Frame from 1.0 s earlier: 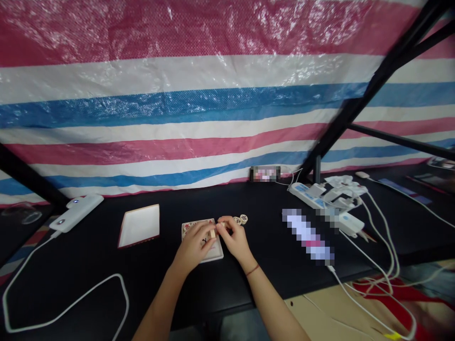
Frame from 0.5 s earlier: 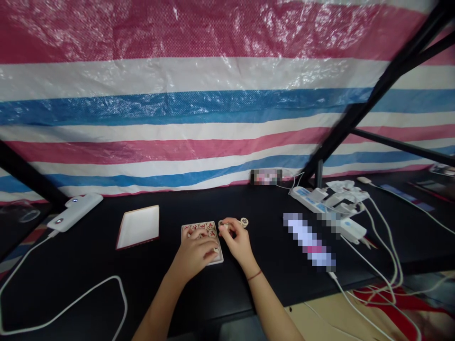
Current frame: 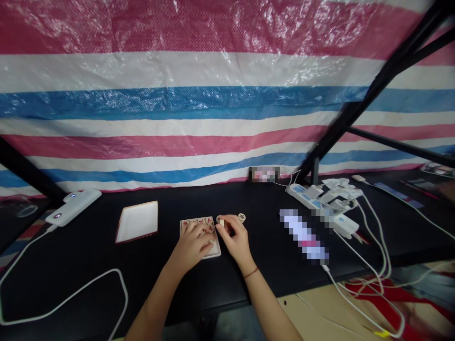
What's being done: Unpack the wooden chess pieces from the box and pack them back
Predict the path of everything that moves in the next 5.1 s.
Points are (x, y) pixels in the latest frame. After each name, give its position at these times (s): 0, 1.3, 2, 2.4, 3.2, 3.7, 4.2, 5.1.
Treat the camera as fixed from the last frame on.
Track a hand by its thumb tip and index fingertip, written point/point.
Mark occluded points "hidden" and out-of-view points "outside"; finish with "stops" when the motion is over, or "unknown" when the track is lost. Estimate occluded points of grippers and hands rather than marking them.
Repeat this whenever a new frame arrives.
round wooden chess piece: (221, 224) (219, 221) (219, 222) (196, 225) (185, 254) (187, 248) (189, 248) hidden
round wooden chess piece: hidden (226, 220) (226, 220) (226, 220) (226, 220) (226, 220) (226, 220) (204, 225)
left hand: (211, 242)/(215, 240) (200, 241)/(201, 223) (200, 244)/(201, 224) (192, 233)/(194, 221) (188, 257)/(188, 255) (190, 254)/(186, 248) (189, 255)/(192, 242) (198, 231)/(202, 220)
right hand: (218, 225)/(218, 218) (212, 241)/(210, 240) (222, 224)/(213, 218) (197, 228)/(195, 219) (202, 234)/(201, 227) (191, 251)/(194, 246) (203, 242)/(199, 243) (199, 226)/(200, 220)

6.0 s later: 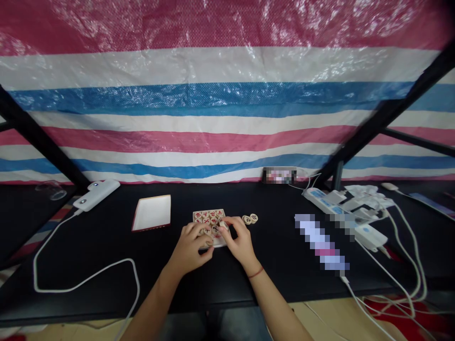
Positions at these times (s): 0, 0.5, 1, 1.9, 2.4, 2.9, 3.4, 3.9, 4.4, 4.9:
round wooden chess piece: (223, 224) (212, 240) (209, 240) hidden hidden hidden hidden hidden hidden hidden
round wooden chess piece: (247, 220) (247, 220) (247, 220) (233, 227) (223, 233) (217, 241) (217, 240) (217, 241) hidden hidden
left hand: (209, 246)/(213, 244) (205, 247)/(210, 233) (206, 245)/(209, 235) (210, 244)/(211, 236) (218, 236)/(220, 226) (216, 243)/(220, 241) (218, 245)/(219, 243) (218, 246)/(219, 244) (215, 246)/(214, 239) (215, 246)/(213, 239)
right hand: (222, 227)/(221, 222) (206, 248)/(211, 240) (208, 243)/(211, 243) (245, 224)/(238, 216) (217, 235)/(220, 227) (227, 229)/(228, 223) (231, 227)/(227, 227) (222, 237)/(225, 234) (223, 240)/(224, 241) (223, 242)/(220, 241)

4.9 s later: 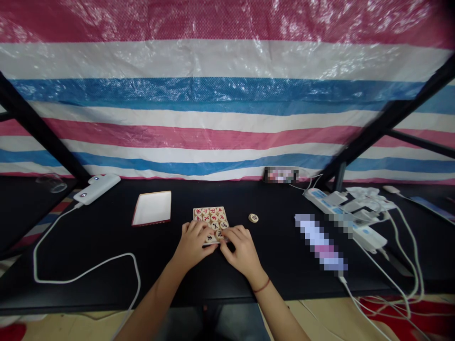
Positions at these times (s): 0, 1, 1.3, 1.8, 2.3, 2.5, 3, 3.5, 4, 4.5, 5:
yellow and red box lid with white inside: (152, 207) (152, 207) (152, 207) (152, 207) (152, 207) (152, 207) (152, 207) (170, 203) (208, 211) (210, 220) (209, 217)
round wooden chess piece: (253, 218) (237, 224) (232, 232) (228, 235) (227, 235) (227, 235) (227, 233) (225, 232) hidden hidden hidden
left hand: (214, 242)/(213, 236) (223, 242)/(223, 234) (221, 241)/(222, 227) (221, 241)/(224, 232) (206, 243)/(209, 237) (206, 243)/(211, 237) (203, 234)/(205, 224) (175, 222)/(174, 218) (191, 219)/(190, 215) (195, 228)/(194, 226) (193, 230)/(192, 229)
right hand: (223, 239)/(220, 238) (238, 225)/(237, 219) (228, 236)/(227, 229) (226, 239)/(226, 231) (227, 240)/(224, 236) (228, 240)/(223, 237) (227, 238)/(224, 231) (235, 229)/(233, 224) (227, 212)/(225, 206) (228, 218)/(226, 212) (225, 223)/(227, 221)

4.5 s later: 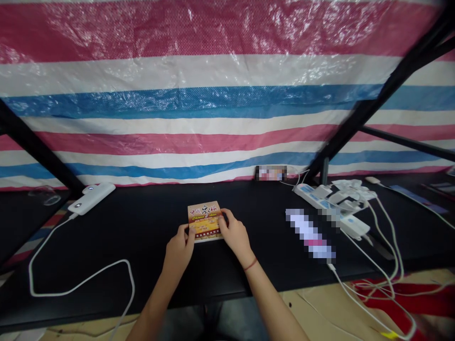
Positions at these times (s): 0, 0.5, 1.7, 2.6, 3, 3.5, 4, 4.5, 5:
yellow and red box lid with white inside: (205, 221) (205, 219) (205, 215) (205, 215) (205, 215) (205, 215) (205, 215) (205, 215) (202, 212)
left hand: (191, 230)/(190, 228) (189, 232)/(188, 232) (188, 205)/(184, 214) (183, 206)/(181, 216) (184, 208)/(182, 218) (185, 209)/(183, 219) (184, 209)/(183, 218) (183, 206)/(184, 204) (189, 209)/(191, 205)
right hand: (222, 218)/(220, 212) (219, 223)/(222, 222) (223, 204)/(225, 211) (223, 204)/(225, 212) (223, 205)/(225, 214) (223, 206)/(225, 216) (223, 207)/(225, 216) (222, 206)/(221, 212) (218, 202)/(213, 199)

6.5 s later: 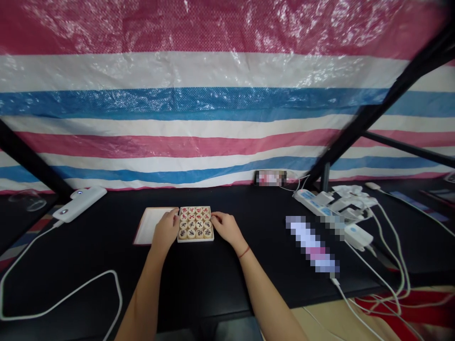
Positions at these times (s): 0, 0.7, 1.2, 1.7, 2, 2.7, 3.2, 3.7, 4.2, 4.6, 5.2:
round wooden chess piece: hidden hidden (183, 212) (182, 213) (196, 212) (227, 206) (226, 208) (224, 208) hidden hidden hidden
round wooden chess piece: hidden hidden hidden hidden hidden hidden hidden hidden (182, 206) (210, 207) (224, 208)
left hand: (176, 215)/(179, 210) (178, 211)/(179, 207) (184, 210)/(181, 211) (184, 211)/(184, 211) (196, 210)/(194, 209) (179, 210)/(180, 210) (186, 211)/(184, 213) (185, 210)/(183, 211) (187, 205)/(189, 205) (193, 207)/(195, 206) (177, 211)/(179, 209)
right hand: (214, 217)/(208, 218) (211, 219)/(206, 218) (212, 220)/(207, 220) (213, 218)/(207, 220) (208, 217)/(206, 205) (228, 209)/(226, 207) (227, 210)/(225, 209) (225, 211)/(223, 210) (217, 211)/(215, 203) (216, 209)/(213, 205) (225, 211)/(223, 208)

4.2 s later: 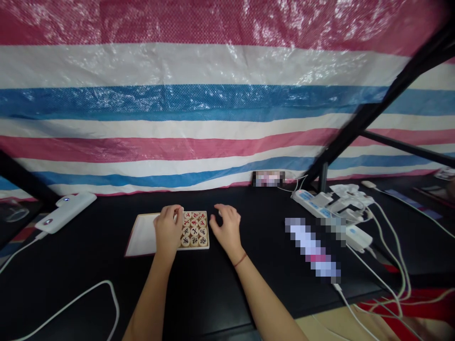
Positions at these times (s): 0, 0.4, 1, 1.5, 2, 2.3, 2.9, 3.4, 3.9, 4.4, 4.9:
round wooden chess piece: (177, 212) (207, 213) (222, 212) (221, 210) (222, 204) (220, 203) stops
round wooden chess piece: hidden hidden hidden hidden hidden hidden hidden hidden (200, 211) (230, 203) (224, 203)
left hand: (182, 211)/(184, 211) (188, 213)/(191, 212) (172, 218)/(174, 215) (173, 219)/(177, 215) (173, 219)/(177, 216) (173, 219)/(177, 217) (172, 219)/(178, 216) (188, 214)/(185, 217) (194, 213)/(193, 212) (191, 211)/(189, 205) (199, 217)/(201, 209)
right hand: (214, 217)/(213, 208) (213, 215)/(210, 211) (223, 216)/(221, 212) (223, 214)/(220, 211) (222, 209)/(220, 205) (219, 207)/(218, 205) (215, 208)/(215, 205) (206, 212)/(205, 218) (199, 218)/(199, 207) (228, 204)/(227, 200) (202, 221)/(197, 212)

